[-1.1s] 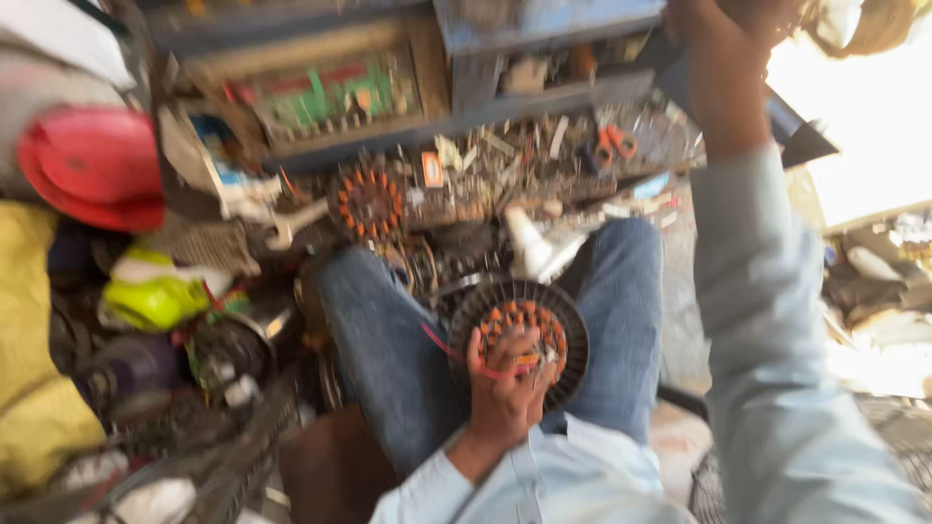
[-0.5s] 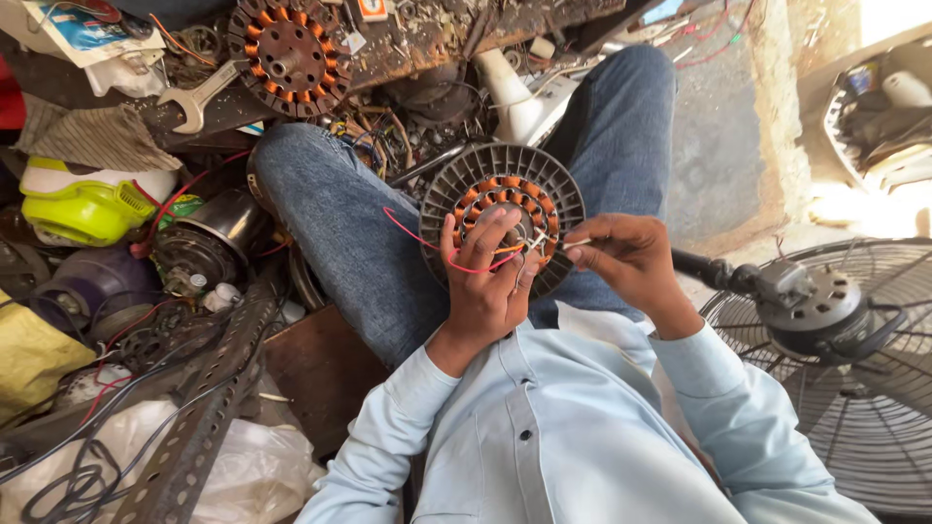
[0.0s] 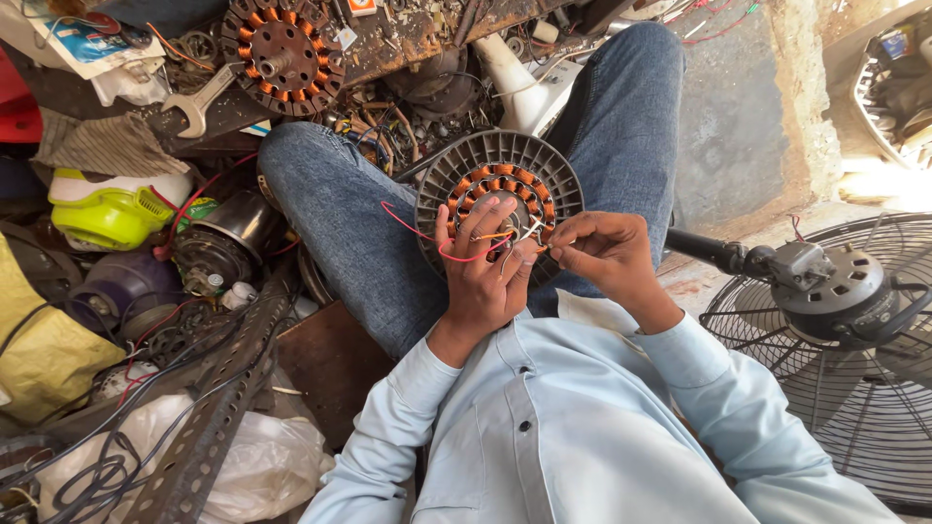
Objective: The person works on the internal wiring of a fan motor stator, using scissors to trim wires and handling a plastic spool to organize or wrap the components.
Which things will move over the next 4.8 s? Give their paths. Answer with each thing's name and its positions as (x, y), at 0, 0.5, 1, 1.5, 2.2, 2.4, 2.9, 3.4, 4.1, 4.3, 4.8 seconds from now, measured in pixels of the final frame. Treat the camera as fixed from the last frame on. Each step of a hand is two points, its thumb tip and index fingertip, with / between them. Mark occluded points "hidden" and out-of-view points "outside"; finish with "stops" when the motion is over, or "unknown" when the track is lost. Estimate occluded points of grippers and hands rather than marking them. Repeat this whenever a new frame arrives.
thin white wire sleeve: (548, 247) (541, 246) (550, 240) (558, 235) (538, 227) (539, 234) hidden hidden hidden hidden hidden
left hand: (533, 253)/(534, 252) (534, 250)/(536, 247) (528, 242)/(533, 233) (521, 229)/(508, 200) (527, 226)/(518, 209) (528, 229)/(518, 209) (522, 293)/(512, 288) (536, 264)/(547, 245) (526, 267)/(531, 255) (528, 265)/(526, 261) (514, 266)/(516, 248)
right hand: (558, 254)/(559, 245) (553, 258)/(552, 251) (545, 257)/(541, 246) (553, 242)/(572, 229) (536, 234)/(551, 228) (545, 249)/(556, 227) (561, 250)/(563, 247) (572, 247)/(565, 252) (545, 273)/(545, 260) (543, 268)/(544, 258) (534, 244)/(531, 229)

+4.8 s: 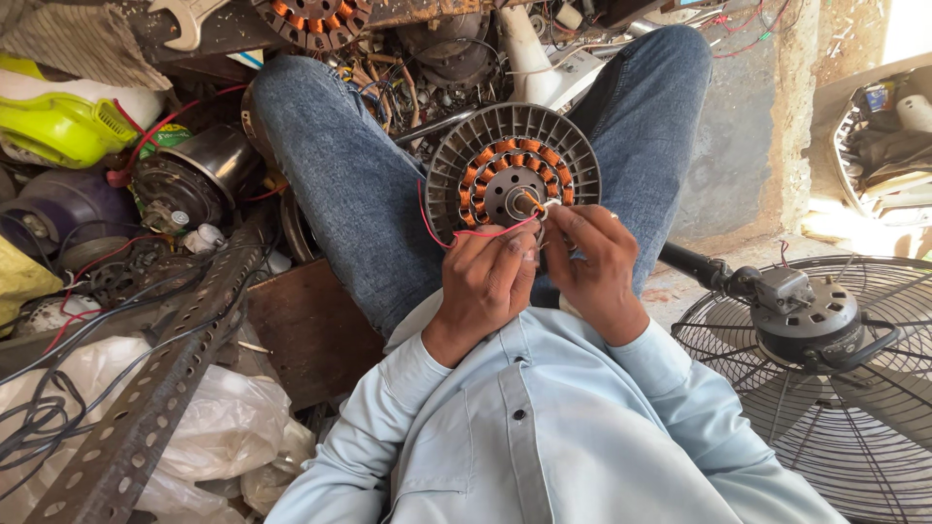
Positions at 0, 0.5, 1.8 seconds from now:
left hand: (528, 244)/(533, 225) (527, 245)/(533, 224) (536, 228)/(555, 201)
right hand: (547, 225)/(549, 209) (560, 225)/(560, 216) (567, 231)/(568, 230)

